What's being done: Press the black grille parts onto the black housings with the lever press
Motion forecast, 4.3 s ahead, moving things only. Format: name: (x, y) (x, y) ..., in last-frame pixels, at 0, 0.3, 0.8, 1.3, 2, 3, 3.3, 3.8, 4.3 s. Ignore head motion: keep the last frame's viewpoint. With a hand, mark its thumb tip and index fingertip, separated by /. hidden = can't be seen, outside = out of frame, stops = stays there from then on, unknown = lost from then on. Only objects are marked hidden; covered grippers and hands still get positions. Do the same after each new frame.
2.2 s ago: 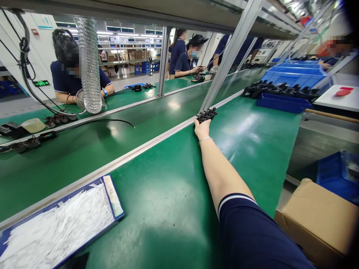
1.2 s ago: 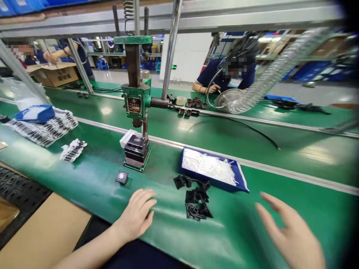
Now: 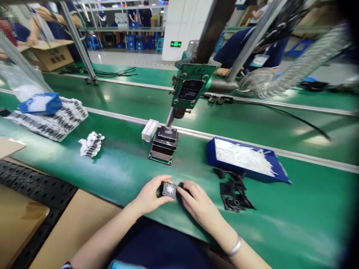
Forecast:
black housing with white grille: (169, 191) (170, 198) (170, 202) (166, 203) (166, 200) (174, 202) (176, 202) (179, 201) (176, 200)
black cover with nozzle: (181, 189) (187, 190) (191, 191) (172, 200) (171, 197) (177, 196) (179, 195) (211, 190) (184, 198)
left hand: (174, 201)/(171, 179) (172, 207)/(171, 184) (172, 210)/(170, 186) (168, 205)/(171, 186) (170, 207)/(172, 187) (178, 200)/(176, 193) (177, 201)/(177, 194) (182, 206)/(179, 192) (177, 205)/(177, 190)
right hand: (185, 197)/(175, 187) (191, 192)/(185, 186) (187, 193)/(193, 192) (169, 203)/(175, 201) (166, 202)/(172, 200) (176, 200)/(180, 196) (178, 200)/(180, 191) (213, 190)/(212, 187) (181, 200)/(181, 196)

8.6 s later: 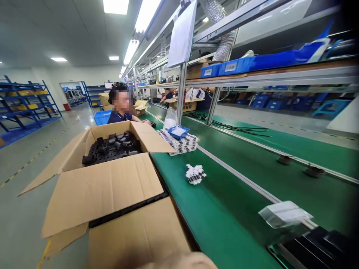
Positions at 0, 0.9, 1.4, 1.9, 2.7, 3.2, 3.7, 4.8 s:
cardboard box flap: (104, 191) (111, 182) (113, 186) stops

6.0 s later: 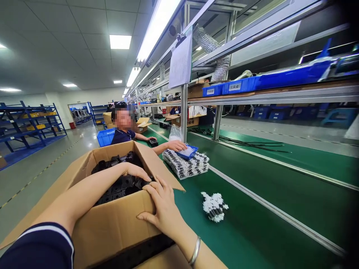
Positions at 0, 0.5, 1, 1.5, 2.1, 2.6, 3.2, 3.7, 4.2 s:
cardboard box flap: (115, 224) (112, 225) (119, 198) (119, 198) (119, 198) (119, 198) (119, 198) (119, 198) hidden
black square housing: hidden (142, 152) outside outside outside outside outside outside outside
black square housing: hidden (129, 154) outside outside outside outside outside outside outside
black square housing: hidden (108, 159) outside outside outside stops
left hand: (151, 183)/(145, 185) (145, 149)/(145, 152) unknown
right hand: (137, 216)/(143, 190) (146, 224)/(151, 192) outside outside outside outside outside outside outside

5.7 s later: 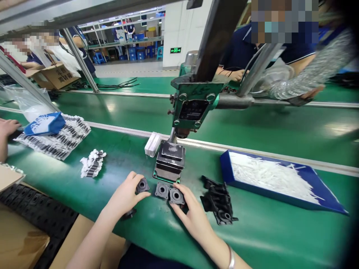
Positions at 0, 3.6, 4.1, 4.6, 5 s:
black square housing: (142, 185) (150, 187) stops
black square housing: (129, 214) (125, 178) (127, 181) (133, 187) (137, 187)
left hand: (147, 192)/(145, 181) (121, 155)/(122, 156) (133, 185)/(130, 173) (131, 170)/(141, 170) (146, 202)/(146, 177)

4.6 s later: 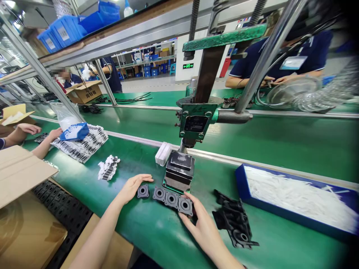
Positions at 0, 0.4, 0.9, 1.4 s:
black square housing: (186, 205) (185, 205) (186, 205) (175, 203)
black square housing: (172, 200) (172, 200) (173, 198) (162, 196)
left hand: (142, 176)/(151, 177) (155, 208)/(156, 184) (171, 210)/(168, 187) (167, 210)/(170, 188)
right hand: (184, 210)/(184, 194) (183, 210)/(184, 193) (179, 209)/(179, 194) (174, 212)/(174, 195)

